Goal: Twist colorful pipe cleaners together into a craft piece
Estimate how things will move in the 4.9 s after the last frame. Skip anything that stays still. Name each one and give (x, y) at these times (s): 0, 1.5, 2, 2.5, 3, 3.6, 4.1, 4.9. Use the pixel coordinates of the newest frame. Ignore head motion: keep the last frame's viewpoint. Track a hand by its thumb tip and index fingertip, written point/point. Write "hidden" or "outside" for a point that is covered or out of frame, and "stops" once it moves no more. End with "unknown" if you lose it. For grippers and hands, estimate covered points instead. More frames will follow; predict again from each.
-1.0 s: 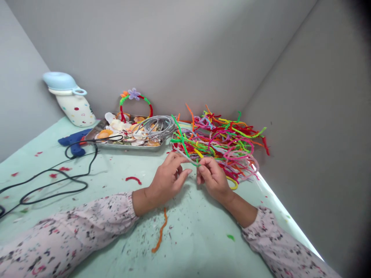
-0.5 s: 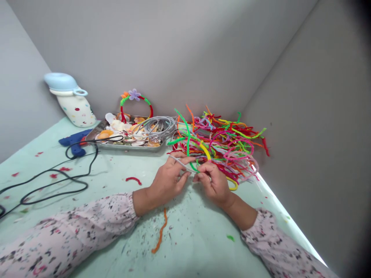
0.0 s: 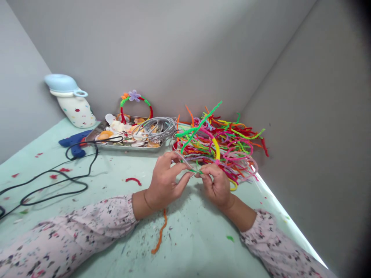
long green pipe cleaner: (194, 133) (190, 140) (192, 140) (191, 140) (186, 137) (180, 144) (161, 215) (130, 205)
headband wrapped in pink and yellow: (216, 147) (209, 155) (213, 154) (213, 153) (222, 151) (222, 150) (219, 149) (207, 155)
left hand: (190, 173)/(192, 167) (192, 173)/(189, 177) (190, 172)/(188, 177) (188, 172)/(187, 174) (188, 173)/(196, 166) (188, 173)/(192, 163) (189, 179)/(201, 162) (189, 172)/(193, 170)
right hand: (203, 175)/(201, 175) (196, 175)/(193, 172) (196, 175)/(191, 172) (196, 172)/(192, 172) (203, 162)/(202, 160) (207, 167)/(207, 166) (205, 165)/(205, 163) (197, 172)/(194, 170)

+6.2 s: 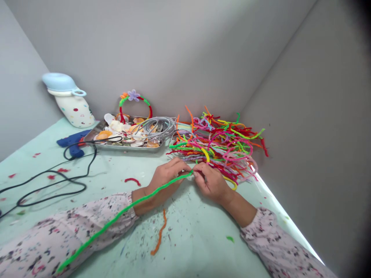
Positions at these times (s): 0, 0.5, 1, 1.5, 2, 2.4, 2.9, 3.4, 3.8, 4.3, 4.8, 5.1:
long green pipe cleaner: (129, 207) (130, 208) (131, 207) (132, 205) (128, 193) (124, 190) (147, 144) (134, 143) (127, 156) (124, 161) (123, 174) (129, 179)
headband wrapped in pink and yellow: (206, 155) (207, 155) (206, 155) (206, 155) (206, 155) (207, 154) (206, 156) (204, 155) (195, 161) (198, 160) (204, 188) (204, 195)
left hand: (188, 172)/(191, 173) (190, 173)/(190, 173) (189, 174)/(190, 174) (186, 173)/(189, 176) (188, 172)/(189, 175) (189, 173)/(188, 175) (189, 172)/(187, 176) (181, 174)/(181, 178) (173, 182)/(174, 186) (174, 182)/(175, 186) (178, 197)/(181, 201) (178, 202)/(179, 207)
right hand: (196, 174)/(192, 172) (195, 174)/(192, 172) (195, 174)/(193, 173) (195, 175)/(192, 174) (195, 175)/(192, 174) (195, 175)/(192, 173) (194, 177)/(191, 173) (185, 180)/(184, 174) (177, 190)/(175, 183) (181, 190)/(178, 182) (207, 165)/(208, 157) (196, 167)/(195, 160)

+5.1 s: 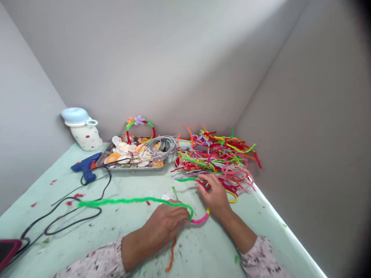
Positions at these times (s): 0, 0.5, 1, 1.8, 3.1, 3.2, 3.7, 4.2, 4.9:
long green pipe cleaner: (140, 200) (153, 180) (146, 180) (142, 173) (158, 170) (158, 170) (158, 169) stops
headband wrapped in pink and yellow: (208, 211) (211, 204) (210, 199) (196, 179) stops
left hand: (186, 219)/(187, 223) (187, 218)/(187, 222) (185, 214)/(185, 218) (178, 198)/(178, 202) (178, 198)/(176, 205) (178, 199)/(176, 205) (176, 200)/(176, 207) (178, 199)/(178, 199) (178, 201)/(182, 197)
right hand: (199, 183)/(198, 176) (210, 176)/(208, 178) (214, 173)/(217, 172) (185, 202)/(181, 200) (183, 202)/(182, 207) (184, 203)/(182, 208) (183, 206)/(182, 212) (184, 200)/(184, 204) (186, 200)/(186, 202)

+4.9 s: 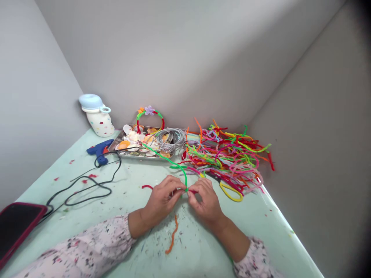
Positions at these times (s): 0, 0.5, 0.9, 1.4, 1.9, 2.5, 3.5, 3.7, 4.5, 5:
long green pipe cleaner: (168, 160) (166, 162) (164, 165) (162, 166) (160, 170) (160, 171) (159, 174) stops

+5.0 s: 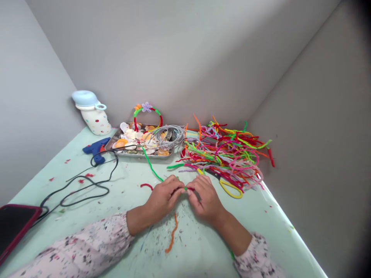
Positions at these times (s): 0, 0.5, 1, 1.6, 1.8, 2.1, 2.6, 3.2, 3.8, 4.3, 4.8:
long green pipe cleaner: (157, 175) (156, 175) (163, 172) (139, 198) (125, 228) (150, 236) (148, 234) (146, 234) (145, 235) (147, 235) (143, 235)
headband wrapped in pink and yellow: (200, 172) (200, 173) (202, 172) (197, 179) (196, 178) (196, 178) (196, 177) (200, 173) stops
right hand: (190, 192)/(187, 191) (189, 192)/(186, 195) (201, 184)/(197, 185) (201, 189)/(195, 190) (195, 192)/(192, 194) (193, 194)/(190, 197) (191, 195)/(190, 195) (191, 191)/(190, 191) (191, 192)/(188, 194) stops

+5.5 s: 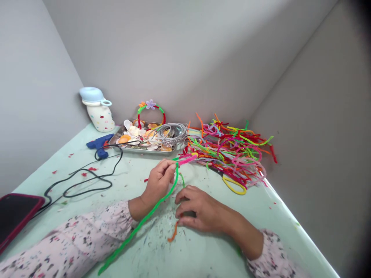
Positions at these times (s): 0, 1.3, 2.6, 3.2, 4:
long green pipe cleaner: (145, 219) (147, 200) (162, 231) (153, 222) (151, 223)
headband wrapped in pink and yellow: (194, 155) (187, 130) (197, 161) stops
left hand: (176, 165)/(178, 169) (165, 146)/(168, 151) (183, 175)/(188, 178) (184, 176)/(187, 181) (186, 178)/(187, 178)
right hand: (178, 225)/(176, 220) (181, 171)/(181, 172) (192, 178)/(185, 173) (193, 178)/(187, 175) (191, 177)/(188, 176)

